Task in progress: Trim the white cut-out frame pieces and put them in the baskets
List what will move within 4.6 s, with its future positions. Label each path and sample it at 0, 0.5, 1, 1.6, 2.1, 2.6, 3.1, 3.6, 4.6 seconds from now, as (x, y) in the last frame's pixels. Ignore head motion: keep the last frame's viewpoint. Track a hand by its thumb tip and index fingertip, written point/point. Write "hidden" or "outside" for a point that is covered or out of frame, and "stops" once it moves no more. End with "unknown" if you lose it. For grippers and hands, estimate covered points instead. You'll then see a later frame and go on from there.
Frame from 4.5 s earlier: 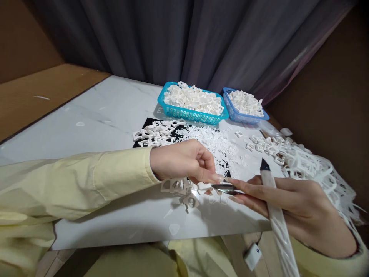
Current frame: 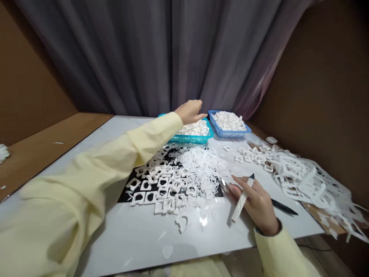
craft knife with long white handle: (243, 199) (191, 199) (188, 191) (190, 185) (187, 184) (218, 175) (216, 183) (208, 190) (201, 194)
white cut-out frame piece: hidden hidden (172, 177) (177, 170) (173, 175) (170, 171) (172, 169) (172, 170) (173, 180)
left hand: (206, 117)/(199, 117) (145, 183)/(128, 194) (168, 180)/(173, 175) (179, 175)/(174, 170) (179, 170)/(174, 170) (176, 164)/(172, 170) (177, 164)/(172, 170) (176, 166)/(173, 172) (179, 172)/(171, 179)
right hand: (234, 190)/(232, 179) (185, 191)/(180, 191) (174, 185)/(180, 182) (180, 173)/(180, 169) (181, 175)/(178, 172) (199, 161)/(185, 154) (187, 174)/(189, 169) (182, 175)/(178, 177) (183, 174)/(181, 178)

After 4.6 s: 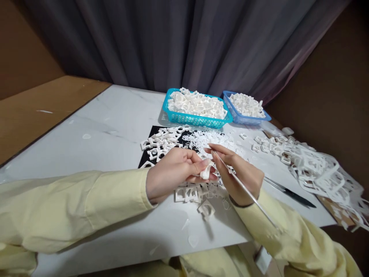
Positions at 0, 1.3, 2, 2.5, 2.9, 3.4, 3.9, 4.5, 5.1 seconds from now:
craft knife with long white handle: (245, 189) (244, 202) (258, 191) (258, 197) (240, 206) (230, 204) (280, 187) (268, 206) (224, 197)
white cut-out frame piece: (206, 169) (203, 162) (203, 164) (202, 164) (202, 164) (203, 163) (207, 159) (205, 162) (204, 169)
left hand: (213, 160)/(204, 168) (211, 154)/(202, 162) (211, 154)/(203, 162) (211, 153)/(204, 162) (210, 154)/(205, 163) (212, 157)/(203, 162) (215, 155)/(206, 161) (215, 158)/(203, 162) (217, 163)/(203, 168)
right hand: (216, 162)/(214, 167) (213, 172)/(212, 173) (222, 160)/(221, 164) (219, 170)/(216, 174) (219, 175)/(210, 174) (217, 171)/(210, 167) (227, 167)/(228, 170) (219, 172)/(217, 174) (218, 164)/(214, 162)

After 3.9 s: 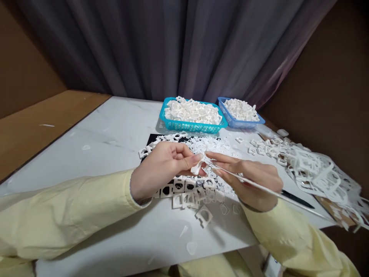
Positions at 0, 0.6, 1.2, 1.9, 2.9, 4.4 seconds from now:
craft knife with long white handle: (265, 189) (255, 207) (218, 201) (250, 202) (260, 186) (262, 178)
white cut-out frame piece: (199, 165) (198, 167) (198, 174) (196, 168) (195, 169) (198, 170)
left hand: (206, 160)/(198, 166) (206, 163)/(196, 167) (209, 168)/(196, 174) (204, 161)/(197, 169) (203, 163)/(202, 168) (207, 165)/(203, 171)
right hand: (218, 171)/(219, 174) (211, 176)/(209, 178) (211, 169)/(207, 167) (208, 175)/(207, 178) (212, 172)/(213, 179) (215, 175)/(211, 177)

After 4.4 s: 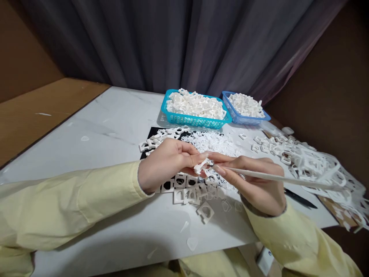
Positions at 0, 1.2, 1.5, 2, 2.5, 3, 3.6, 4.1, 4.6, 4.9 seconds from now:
craft knife with long white handle: (274, 178) (276, 182) (282, 171) (259, 153) (280, 174) (282, 181) (254, 206) (243, 210) (309, 200) (302, 201)
white cut-out frame piece: (202, 166) (209, 154) (210, 157) (210, 155) (211, 159) (212, 159) (208, 159) (210, 159) (216, 165) (215, 171)
left hand: (211, 161)/(207, 167) (213, 156)/(208, 154) (211, 157)/(210, 156) (209, 154)/(205, 153) (214, 158)/(214, 158) (213, 158)/(216, 159) (210, 158)/(211, 158) (212, 161)/(211, 163) (212, 163)/(212, 169) (212, 165)/(214, 170)
right hand: (220, 172)/(217, 174) (230, 163)/(222, 162) (228, 159)/(224, 160) (225, 151)/(224, 156) (228, 163)/(229, 165) (227, 165)/(226, 166) (221, 167)/(209, 161) (221, 164)/(212, 158) (237, 175)/(240, 175) (230, 183)/(234, 179)

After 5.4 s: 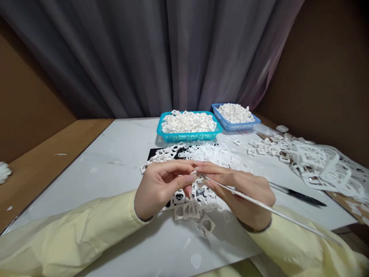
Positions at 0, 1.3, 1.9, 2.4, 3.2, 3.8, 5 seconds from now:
craft knife with long white handle: (264, 205) (272, 212) (272, 215) (267, 205) (242, 225) (268, 184) (266, 203)
left hand: (195, 177)/(197, 179) (194, 186)/(198, 186) (197, 182)/(198, 187) (196, 181)/(199, 185) (195, 180)/(196, 184) (197, 180)/(195, 184) (197, 183)/(198, 184)
right hand: (209, 185)/(205, 188) (212, 195)/(209, 195) (211, 192)/(209, 190) (213, 189)/(209, 189) (208, 188)/(194, 183) (224, 164)/(220, 163) (211, 186)/(207, 189)

